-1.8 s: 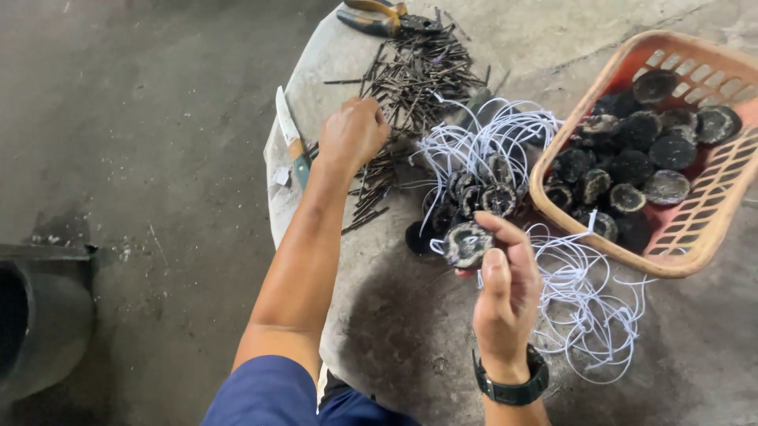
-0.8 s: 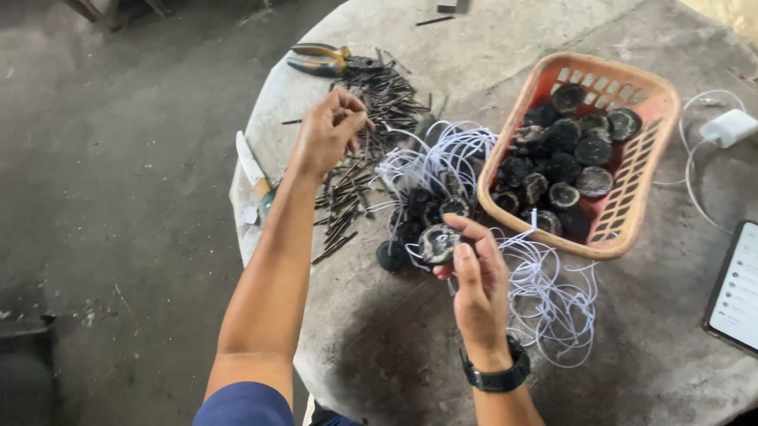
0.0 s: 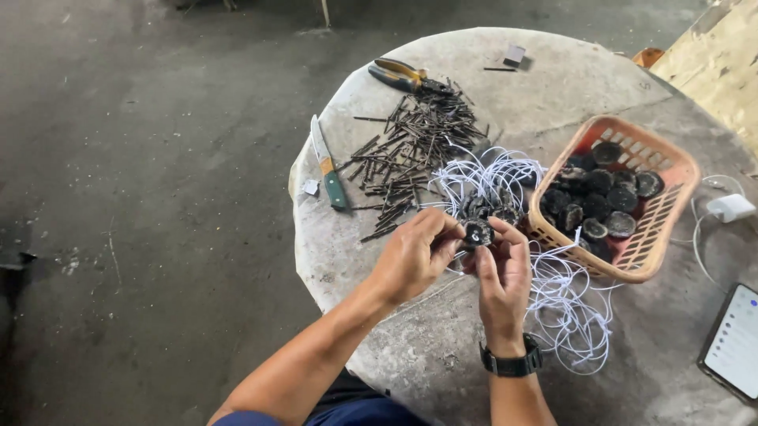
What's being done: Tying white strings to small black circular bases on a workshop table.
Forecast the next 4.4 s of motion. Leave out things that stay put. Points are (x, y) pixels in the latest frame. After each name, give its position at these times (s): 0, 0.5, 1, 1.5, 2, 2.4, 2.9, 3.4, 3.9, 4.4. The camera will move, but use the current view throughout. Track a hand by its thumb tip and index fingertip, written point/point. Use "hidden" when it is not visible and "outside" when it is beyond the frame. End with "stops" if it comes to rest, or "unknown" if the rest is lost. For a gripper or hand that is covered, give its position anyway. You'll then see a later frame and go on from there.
black round base with white string: (476, 234) (482, 234) (478, 240) (474, 243) (467, 237) (461, 242) (410, 172) (465, 219) (436, 168) (449, 212)
black-handled threading tool: hidden hidden hidden hidden (417, 281) (418, 290) (404, 238) (432, 266) (431, 242) (421, 267)
left hand: (458, 249)/(462, 240) (472, 239)/(475, 233) (469, 246)/(458, 232) (469, 248)/(456, 248) (456, 232)/(448, 244) (451, 236)/(446, 247) (402, 173)/(405, 187) (453, 213)/(448, 227) (418, 169)/(423, 190) (432, 206)/(436, 220)
right hand: (483, 249)/(491, 223) (482, 248)/(486, 225) (493, 246)/(492, 234) (488, 246)/(486, 234) (479, 255)/(470, 236) (459, 257)/(457, 252) (459, 260)/(453, 258) (460, 260)/(460, 255) (447, 268)/(451, 266) (464, 260)/(465, 237)

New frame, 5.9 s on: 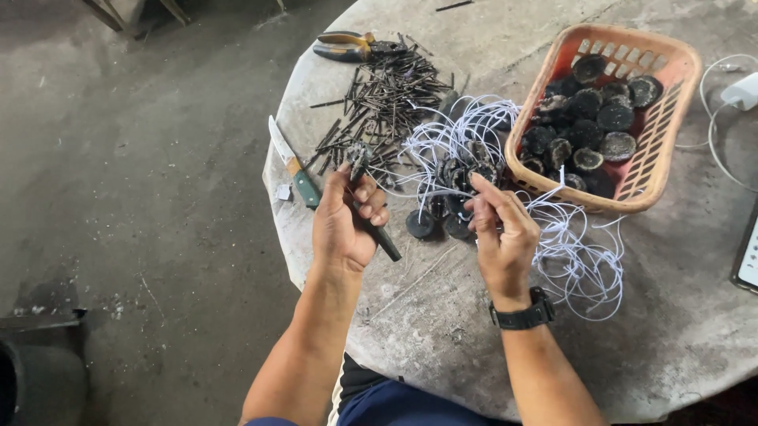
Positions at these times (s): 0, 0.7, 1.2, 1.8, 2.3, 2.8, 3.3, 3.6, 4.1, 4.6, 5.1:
black round base with white string: (358, 162) (355, 157) (334, 149) (397, 59) (486, 168) (479, 175) stops
black round base: hidden hidden hidden hidden hidden hidden hidden hidden (586, 80) (524, 189) (532, 205)
left hand: (347, 168)/(359, 185) (342, 165)/(357, 181) (326, 161)/(339, 172) (395, 69)/(402, 85) (486, 150)/(475, 142) (458, 172)/(456, 160) (449, 166)/(446, 155) (452, 181)/(452, 160) (453, 172)/(458, 162) (484, 205)/(501, 199) (501, 211)/(508, 209)
right hand: (478, 203)/(474, 182) (472, 203)/(466, 211) (456, 209)/(452, 217) (431, 225)/(434, 212) (418, 234)/(420, 233) (639, 117)/(635, 117) (581, 74)/(605, 57) (581, 88)/(598, 67) (589, 85)/(604, 71) (527, 195)/(533, 180) (533, 220)/(553, 209)

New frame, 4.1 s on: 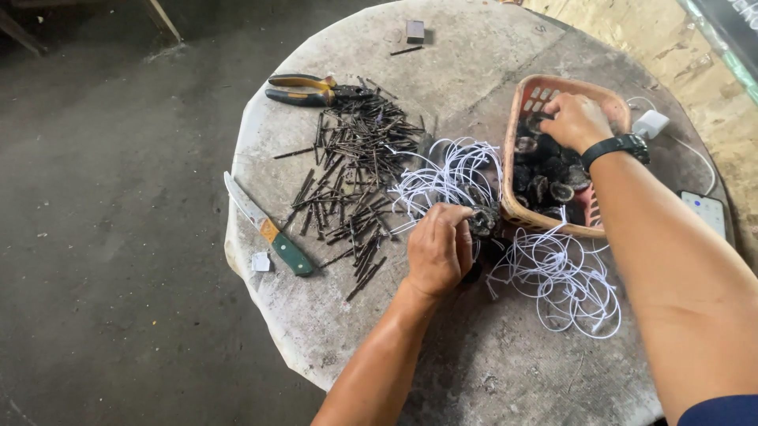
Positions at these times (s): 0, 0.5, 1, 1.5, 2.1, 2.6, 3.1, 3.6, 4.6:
black round base: (537, 121) (541, 235) (551, 249) (557, 260) (539, 263) (531, 260) (550, 277) (557, 282) (558, 287)
knotted white string loop: hidden hidden (569, 221) (569, 221) (569, 221) (557, 227) (645, 292) (615, 292) (610, 296)
left hand: (464, 224)/(468, 214) (522, 260)/(537, 251) (532, 261)/(538, 258) (536, 269)/(538, 267) (530, 270)/(527, 267) (515, 264)/(521, 264) (533, 276)/(542, 280) (544, 279)/(547, 277) (551, 288)/(551, 289)
right hand: (541, 125)/(549, 113) (548, 241)/(547, 225) (559, 265)/(571, 250) (560, 270)/(573, 266) (565, 275)/(565, 262) (568, 231)/(557, 231) (703, 266)/(697, 265) (635, 260)/(629, 253) (647, 280)/(629, 261)

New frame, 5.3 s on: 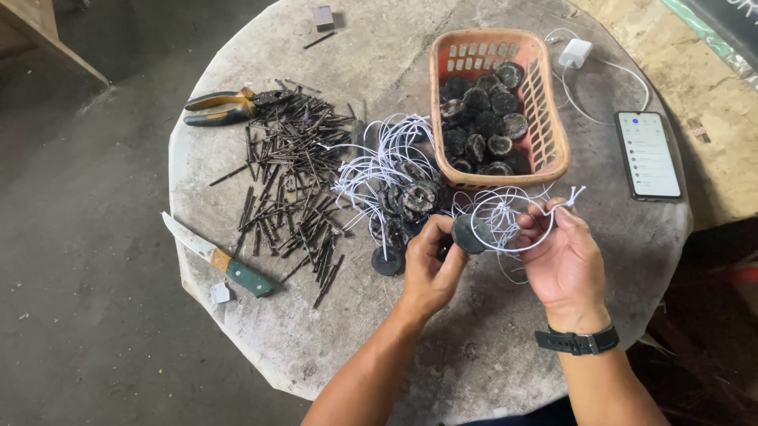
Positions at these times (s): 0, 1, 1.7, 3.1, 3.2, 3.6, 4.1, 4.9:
black round base: (470, 233) (451, 221) (502, 252) (515, 189) (483, 188) (377, 272) (387, 261) (452, 191)
knotted white string loop: (521, 231) (521, 216) (581, 235) (492, 230) (464, 232) hidden hidden (455, 209)
left hand: (470, 239)/(470, 239) (451, 228)/(454, 231) (491, 260)/(502, 260) (482, 282)/(471, 260) (446, 263)/(441, 245) (293, 189)/(296, 188) (285, 137)/(292, 132) (305, 122)/(304, 121)
right hand: (562, 210)/(553, 206) (590, 209)/(594, 183) (699, 211)/(736, 197) (519, 198)/(514, 193) (486, 201)/(481, 194) (390, 273)/(376, 261) (398, 263)/(382, 249) (464, 201)/(451, 187)

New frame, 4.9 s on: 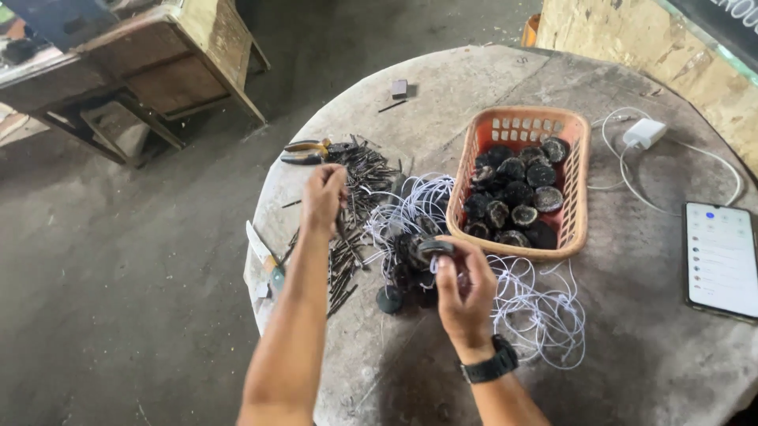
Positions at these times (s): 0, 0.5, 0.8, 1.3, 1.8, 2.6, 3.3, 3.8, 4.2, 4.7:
black round base: (436, 248) (471, 238) (468, 240) (467, 241) (448, 242) (440, 243) (447, 245) (440, 248) stops
knotted white string loop: (436, 265) (454, 283) (441, 292) (452, 290) (441, 290) (436, 293) (439, 292) (433, 293) stops
small dark stick: hidden (449, 252) (448, 250) (444, 255) (434, 258) (417, 262) (419, 256) hidden hidden hidden
left hand: (344, 173)/(346, 172) (442, 254)/(440, 226) (439, 249)/(433, 243) (438, 256)/(432, 251) (441, 261)/(435, 254) (432, 255)/(421, 257) (431, 258)/(426, 250) (427, 258)/(433, 251) stops
right hand: (443, 259)/(438, 245) (479, 245)/(485, 226) (469, 248)/(479, 234) (473, 244)/(480, 233) (452, 244)/(463, 233) (450, 253)/(453, 237) (458, 250)/(463, 234) (446, 254)/(451, 239) (461, 248)/(451, 237) (459, 249)/(451, 238)

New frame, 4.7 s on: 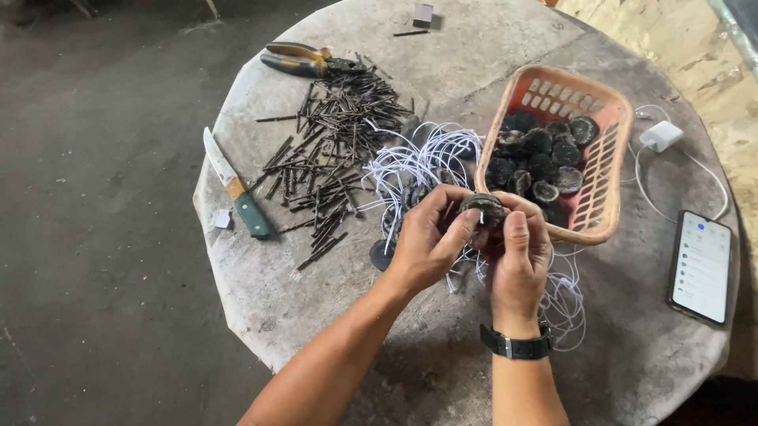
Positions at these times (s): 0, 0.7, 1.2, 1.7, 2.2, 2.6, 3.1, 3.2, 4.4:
black round base: (483, 209) (455, 198) (400, 170) (338, 145) hidden hidden hidden hidden hidden
knotted white string loop: (467, 258) (478, 242) (466, 208) (404, 145) (431, 104) hidden hidden hidden hidden
black-handled threading tool: hidden (442, 267) (424, 246) (375, 213) hidden hidden hidden hidden hidden
left hand: (476, 215)/(482, 205) (443, 196)/(454, 197) (390, 166)/(402, 182) (338, 159)/(343, 151) (465, 171)/(456, 159) (421, 186)/(421, 182) (512, 285)/(506, 249) (507, 283)/(501, 240) (480, 227)/(467, 240)
right hand: (515, 213)/(498, 198) (572, 219)/(540, 188) (549, 216)/(529, 194) (538, 221)/(532, 206) (541, 219)/(530, 206) (523, 223)/(510, 211) (507, 225)/(498, 215) (506, 225)/(496, 213) (505, 233)/(497, 234)

